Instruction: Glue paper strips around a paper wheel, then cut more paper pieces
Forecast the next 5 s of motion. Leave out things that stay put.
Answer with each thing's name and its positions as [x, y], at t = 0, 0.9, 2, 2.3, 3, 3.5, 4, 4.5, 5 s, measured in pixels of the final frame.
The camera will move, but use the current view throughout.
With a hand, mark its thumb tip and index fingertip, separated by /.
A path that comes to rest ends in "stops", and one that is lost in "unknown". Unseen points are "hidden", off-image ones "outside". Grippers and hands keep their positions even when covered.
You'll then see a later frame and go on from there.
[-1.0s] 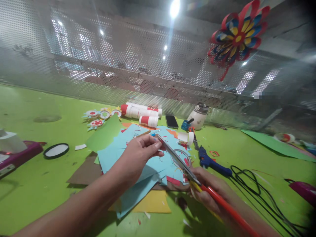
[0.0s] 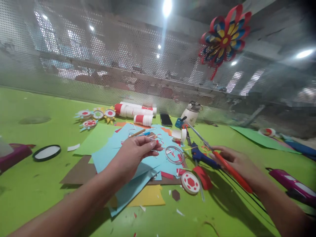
red and white paper wheel: [190, 183] [190, 183] [190, 183] [190, 183] [190, 183] [190, 183] [190, 183] [193, 182] [174, 176]
tiny red and white paper cutout: [158, 142] [159, 144] [167, 160] [168, 167] [169, 163] [168, 157] [166, 155] [164, 153] [162, 151]
left hand: [160, 142]/[159, 147] [163, 146]/[157, 148] [174, 162]/[168, 165] [173, 169]/[168, 171] [174, 166]/[171, 165] [172, 160]/[168, 167] [169, 159]/[164, 164] [168, 156]/[163, 159] [165, 154]/[161, 157]

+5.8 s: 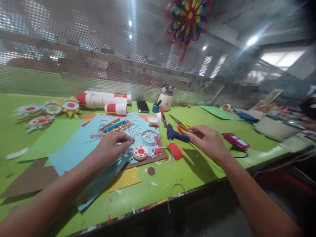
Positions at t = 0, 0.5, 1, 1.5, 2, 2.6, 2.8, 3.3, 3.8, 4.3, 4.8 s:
blue hot glue gun: [173, 134] [172, 133] [178, 119] [187, 115] [176, 125] [180, 123] [176, 129] [169, 136] [167, 136] [166, 140] [165, 139]
curved red paper rectangle: [175, 151] [175, 151] [175, 151] [175, 151] [161, 170] [128, 150] [98, 144] [97, 143] stops
tiny red and white paper cutout: [134, 140] [135, 142] [137, 144] [139, 146] hidden hidden hidden hidden hidden hidden hidden
left hand: [136, 142]/[133, 146] [137, 143]/[135, 147] [139, 144]/[136, 148] [140, 146]/[138, 151] [154, 184]/[162, 189] [130, 146]/[134, 149] [103, 137]/[101, 144] [119, 145]/[118, 148] [139, 159]/[141, 164] [139, 160]/[140, 168] [143, 160]/[143, 168]
right hand: [186, 133]/[185, 131] [172, 136]/[172, 131] [178, 124]/[179, 117] [183, 119]/[183, 115] [177, 127]/[172, 128] [183, 126]/[176, 129] [178, 134]/[172, 138] [172, 140]/[170, 148] [171, 141]/[176, 146] [169, 145]/[179, 150] [168, 144]/[179, 149]

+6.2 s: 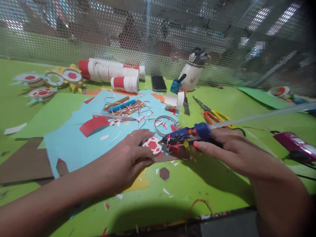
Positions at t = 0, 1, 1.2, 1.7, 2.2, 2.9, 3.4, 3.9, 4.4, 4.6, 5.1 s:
blue hot glue gun: [190, 134] [190, 135] [190, 135] [192, 136] [196, 133] [198, 117] [192, 120] stops
red and white paper wheel: [153, 145] [152, 145] [152, 146] [152, 145] [153, 146] [152, 149] [151, 153] [150, 158] [151, 149] stops
tiny red and white paper cutout: hidden hidden hidden hidden hidden hidden [151, 151] [155, 153] [162, 144] [162, 141] [161, 141]
left hand: [151, 158]/[151, 167] [152, 158]/[152, 167] [153, 158]/[152, 166] [152, 158]/[152, 166] [152, 158]/[151, 167] [148, 162]/[147, 170] [153, 154]/[152, 159] [156, 158]/[158, 161] [152, 154]/[151, 139] [157, 157]/[156, 135] [154, 155]/[156, 132]
right hand: [195, 143]/[206, 153] [195, 144]/[206, 154] [194, 144]/[205, 155] [196, 146]/[207, 156] [201, 140]/[206, 150] [201, 124]/[197, 117] [190, 126]/[186, 126] [155, 156]/[161, 158] [160, 143]/[166, 147] stops

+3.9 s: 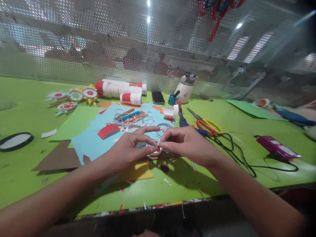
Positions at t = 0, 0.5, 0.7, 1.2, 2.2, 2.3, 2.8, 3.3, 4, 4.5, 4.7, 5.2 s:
red and white paper wheel: [155, 149] [155, 146] [155, 146] [154, 147] [154, 147] [154, 147] [154, 147] [155, 147] [154, 147] [152, 147] [152, 146] [148, 137]
left hand: [159, 148]/[160, 152] [155, 149]/[154, 140] [160, 152]/[157, 137] [156, 153]/[157, 135] [157, 152]/[157, 131] [157, 152]/[157, 131] [157, 153]/[158, 131] [157, 153]/[158, 131] [157, 153]/[159, 131] [155, 152]/[156, 131] [156, 150]/[155, 131] [155, 141]/[148, 121]
right hand: [159, 146]/[163, 148] [161, 141]/[166, 144] [162, 141]/[165, 144] [163, 142]/[165, 146] [163, 141]/[165, 143] [162, 143]/[164, 146] [160, 146]/[162, 148] [161, 146]/[163, 147] [165, 140]/[167, 144] [189, 135]/[190, 139] [190, 141]/[190, 146] [175, 147]/[177, 150]

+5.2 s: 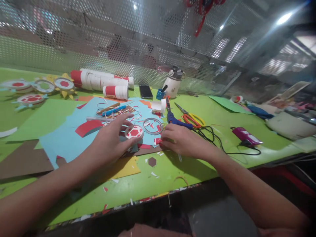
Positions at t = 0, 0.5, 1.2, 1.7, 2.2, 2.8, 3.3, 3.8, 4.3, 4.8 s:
red and white paper wheel: [134, 132] [125, 123] [138, 141] [138, 142] [139, 142] stops
curved red paper rectangle: [89, 128] [89, 128] [89, 128] [88, 132] [161, 134] [156, 139] stops
left hand: [141, 136]/[134, 116] [133, 124]/[122, 108] [136, 148]/[143, 138] [140, 147]/[142, 137] [142, 147]/[140, 127] [142, 150]/[142, 131] stops
right hand: [162, 141]/[164, 144] [156, 123]/[157, 127] [101, 124]/[99, 124] [78, 130]/[84, 128] [158, 128]/[159, 130] [153, 136]/[150, 137] [152, 135]/[150, 139] [152, 135]/[152, 140] [153, 135]/[152, 138] [155, 135]/[153, 138]

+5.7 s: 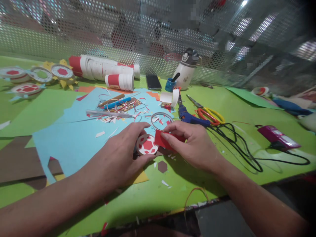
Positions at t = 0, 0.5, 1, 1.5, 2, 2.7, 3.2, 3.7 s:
red and white paper wheel: [148, 145] [147, 145] [147, 145] [147, 145] [147, 146] [147, 144] [148, 145] [145, 134]
curved red paper rectangle: [166, 140] [165, 140] [165, 140] [165, 140] [165, 140] [170, 139] [171, 138] [179, 127]
left hand: [150, 153]/[148, 129] [151, 152]/[149, 130] [150, 153]/[149, 130] [150, 152]/[149, 130] [150, 154]/[149, 131] [150, 152]/[149, 128] [150, 153]/[150, 129] [148, 143]/[143, 112]

